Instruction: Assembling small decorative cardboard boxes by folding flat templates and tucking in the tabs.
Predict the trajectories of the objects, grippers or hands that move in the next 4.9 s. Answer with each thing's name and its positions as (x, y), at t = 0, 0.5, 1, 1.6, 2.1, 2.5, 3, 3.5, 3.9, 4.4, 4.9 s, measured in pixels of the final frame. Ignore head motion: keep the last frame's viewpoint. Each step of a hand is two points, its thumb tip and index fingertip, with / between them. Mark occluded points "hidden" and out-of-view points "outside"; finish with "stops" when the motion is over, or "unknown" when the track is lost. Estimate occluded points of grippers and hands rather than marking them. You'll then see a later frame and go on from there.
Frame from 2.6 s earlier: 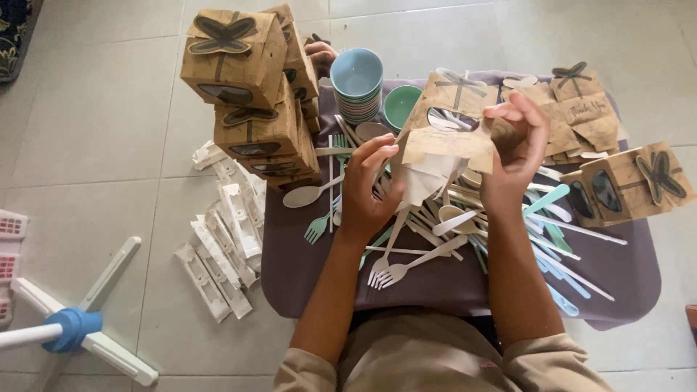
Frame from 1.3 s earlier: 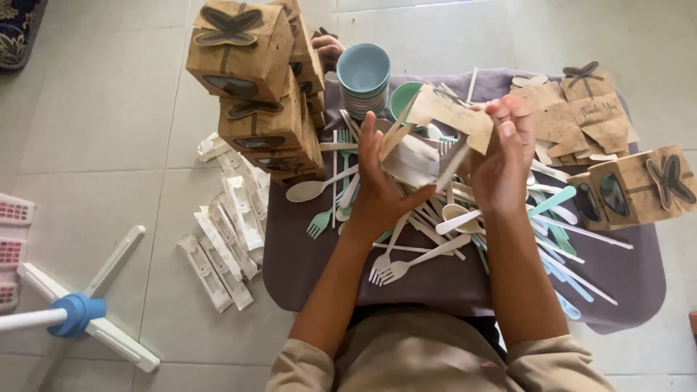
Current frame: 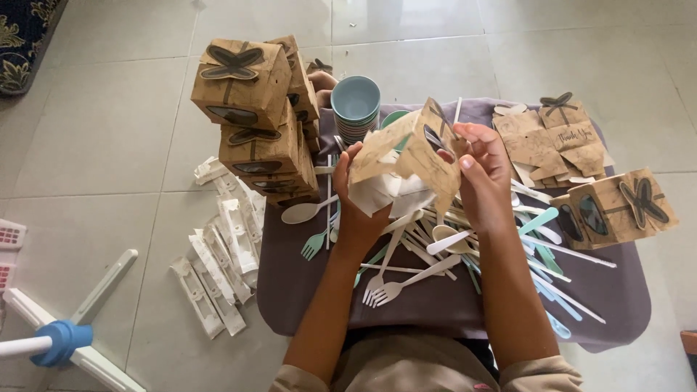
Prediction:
brown cardboard gift box template: (407, 159) (401, 165) (406, 172) (418, 171) (460, 135) (440, 147) (412, 149) (423, 151) (411, 150) (394, 142) (421, 151)
left hand: (402, 189)/(341, 153) (399, 188)/(339, 153) (419, 197)/(348, 162) (414, 209)/(366, 158) (402, 192)/(350, 155) (410, 197)/(388, 165) (413, 206)/(387, 196) (417, 204)/(392, 204) (398, 194)/(379, 196) (386, 189)/(367, 188) (423, 202)/(415, 202)
right hand: (462, 156)/(469, 127) (446, 170)/(439, 134) (476, 150)/(457, 126) (468, 166)/(451, 141) (478, 159)/(486, 145) (448, 166)/(463, 148) (426, 179)/(444, 144) (443, 169)/(447, 155) (425, 179)/(433, 159) (511, 162)/(474, 138) (408, 204)/(452, 139)

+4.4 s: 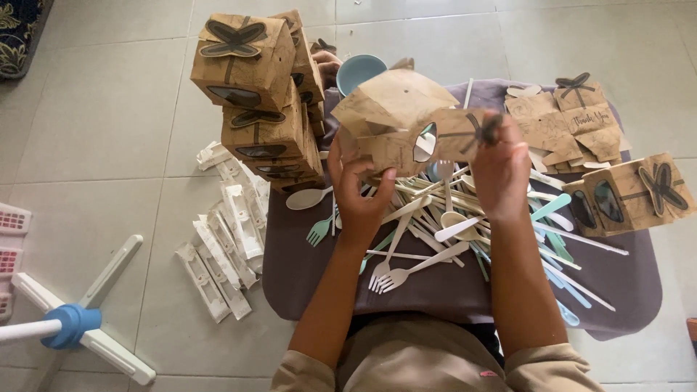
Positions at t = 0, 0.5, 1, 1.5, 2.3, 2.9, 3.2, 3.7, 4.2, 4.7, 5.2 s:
brown cardboard gift box template: (403, 122) (432, 131) (431, 130) (426, 129) (430, 131) (434, 130) (428, 126) (418, 129) (408, 135) (403, 139) (417, 126)
left hand: (394, 172)/(374, 171) (433, 185)/(425, 185) (420, 176)/(408, 180) (422, 177)/(412, 181) (425, 180)/(415, 185) (424, 181)/(419, 187) (413, 176)/(407, 182) (398, 168)/(386, 167) (391, 167)/(369, 158) (400, 170)/(392, 160) (415, 175)/(400, 165)
right hand: (528, 142)/(488, 118) (418, 187)/(466, 118) (485, 141)/(483, 134) (449, 167)/(461, 141) (467, 147)/(481, 145) (447, 147)/(465, 130) (455, 140)/(467, 136) (445, 148)/(461, 146) (434, 166)/(448, 162) (427, 173)/(440, 167) (444, 163)/(462, 156)

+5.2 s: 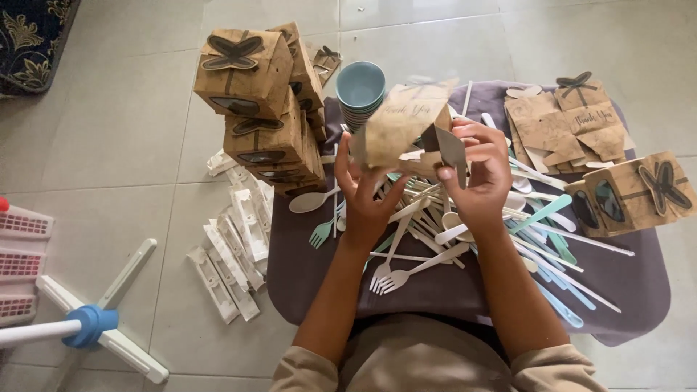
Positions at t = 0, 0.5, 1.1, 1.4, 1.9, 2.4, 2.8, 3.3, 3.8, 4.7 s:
brown cardboard gift box template: (409, 128) (407, 121) (412, 124) (416, 127) (424, 130) (411, 135) (398, 135) (393, 136) (390, 137) (402, 139)
left hand: (410, 177)/(395, 167) (408, 175)/(398, 157) (402, 173)/(382, 148) (403, 174)/(385, 146) (409, 177)/(405, 153) (409, 182)/(389, 146) (420, 193)/(369, 144) (424, 204)/(368, 147) (418, 198)/(369, 151) (426, 200)/(377, 142)
right hand: (435, 165)/(453, 158) (421, 163)/(444, 153) (446, 157)/(452, 146) (449, 151)/(461, 141) (447, 150)/(469, 139) (424, 170)/(451, 143) (416, 185)/(420, 150) (420, 182)/(416, 157) (408, 187)/(407, 162) (424, 183)/(426, 137)

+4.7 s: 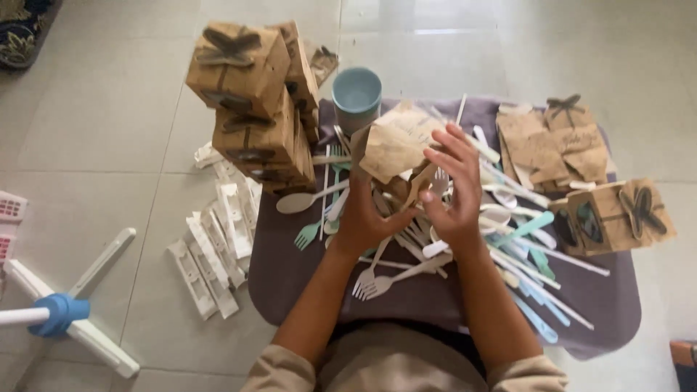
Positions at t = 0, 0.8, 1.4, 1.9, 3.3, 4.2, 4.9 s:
brown cardboard gift box template: (399, 148) (417, 151) (417, 151) (427, 155) (435, 147) (431, 158) (409, 145)
left hand: (418, 210)/(374, 149) (422, 207)/(383, 148) (419, 200)/(386, 153) (425, 214)/(385, 153) (418, 195)/(391, 150) (421, 199)/(388, 149) (406, 188)/(366, 147)
right hand: (418, 195)/(423, 148) (403, 202)/(430, 183) (408, 181)/(443, 180) (425, 180)/(447, 185) (462, 156)/(469, 162) (455, 172)/(457, 168) (455, 170)/(452, 168)

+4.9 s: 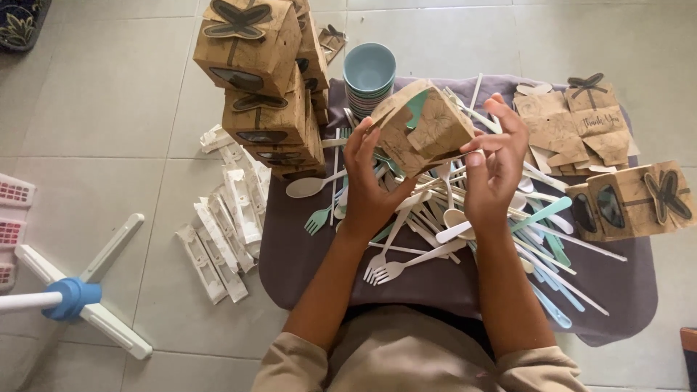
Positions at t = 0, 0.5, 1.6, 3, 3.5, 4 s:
left hand: (418, 171)/(378, 128) (413, 166)/(381, 130) (411, 171)/(390, 137) (426, 175)/(416, 151) (423, 177)/(400, 143) (421, 174)/(399, 140)
right hand: (471, 151)/(468, 150) (481, 151)/(474, 147) (452, 153)/(460, 112) (460, 144)/(450, 132) (481, 149)/(472, 120) (469, 139)/(485, 125)

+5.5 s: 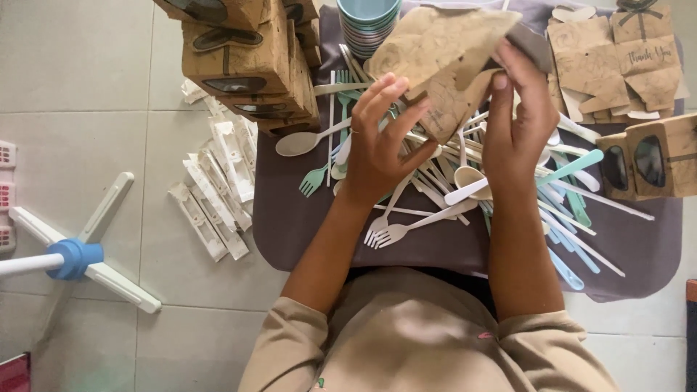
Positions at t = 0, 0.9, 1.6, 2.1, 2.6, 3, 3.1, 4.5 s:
brown cardboard gift box template: (449, 65) (424, 70) (430, 80) (427, 79) (420, 75) (419, 74) (414, 74) (415, 68)
left hand: (440, 131)/(425, 102) (399, 126)/(370, 71) (446, 143)/(429, 99) (440, 138)/(418, 90) (437, 137)/(407, 90) (437, 135)/(399, 91) (434, 131)/(394, 90) (431, 122)/(409, 83)
right hand: (499, 73)/(500, 50) (486, 100)/(480, 90) (474, 94)/(488, 67) (451, 89)/(447, 87) (464, 101)/(464, 86) (481, 94)/(490, 55) (494, 88)/(499, 49) (453, 160)/(505, 64)

